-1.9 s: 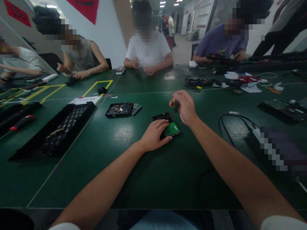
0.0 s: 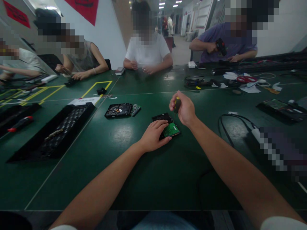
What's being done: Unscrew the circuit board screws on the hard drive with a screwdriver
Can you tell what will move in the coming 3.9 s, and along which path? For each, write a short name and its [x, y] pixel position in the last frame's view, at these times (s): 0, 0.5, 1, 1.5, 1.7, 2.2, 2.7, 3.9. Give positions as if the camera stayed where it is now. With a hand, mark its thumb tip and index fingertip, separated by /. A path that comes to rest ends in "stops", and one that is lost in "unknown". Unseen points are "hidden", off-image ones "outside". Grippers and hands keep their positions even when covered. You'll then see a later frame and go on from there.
right hand: [180, 87]/[174, 100] [172, 93]/[173, 98] [177, 90]/[172, 98] [171, 93]/[173, 97] [171, 93]/[175, 97] [177, 90]/[176, 97] [173, 92]/[174, 98] [178, 88]/[173, 98]

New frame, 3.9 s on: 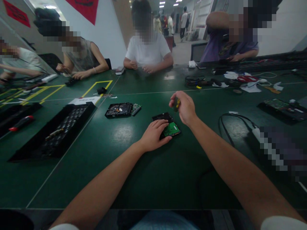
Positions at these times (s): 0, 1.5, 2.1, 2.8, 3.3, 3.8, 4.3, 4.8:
right hand: [178, 88]/[173, 98] [172, 93]/[173, 99] [180, 88]/[176, 97] [181, 87]/[175, 96] [177, 89]/[174, 98] [180, 88]/[177, 97] [176, 90]/[174, 98] [182, 87]/[176, 99]

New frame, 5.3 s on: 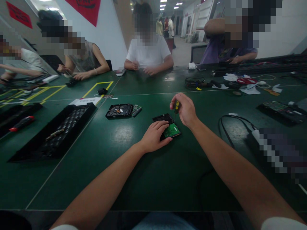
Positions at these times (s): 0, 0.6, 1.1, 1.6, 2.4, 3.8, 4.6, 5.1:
right hand: [177, 93]/[174, 101] [179, 90]/[176, 98] [178, 90]/[174, 99] [182, 89]/[175, 99] [173, 94]/[174, 100] [174, 94]/[177, 98] [176, 93]/[173, 99] [182, 91]/[175, 99]

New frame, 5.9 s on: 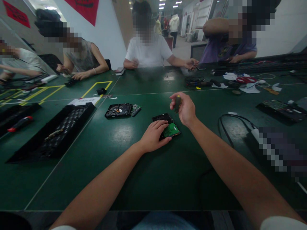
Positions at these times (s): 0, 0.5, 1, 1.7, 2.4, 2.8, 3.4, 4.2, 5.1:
right hand: [181, 90]/[173, 98] [174, 94]/[176, 98] [178, 92]/[173, 99] [178, 93]/[178, 97] [178, 93]/[179, 96] [178, 93]/[175, 98] [179, 91]/[175, 97] [174, 93]/[176, 97] [178, 92]/[177, 98]

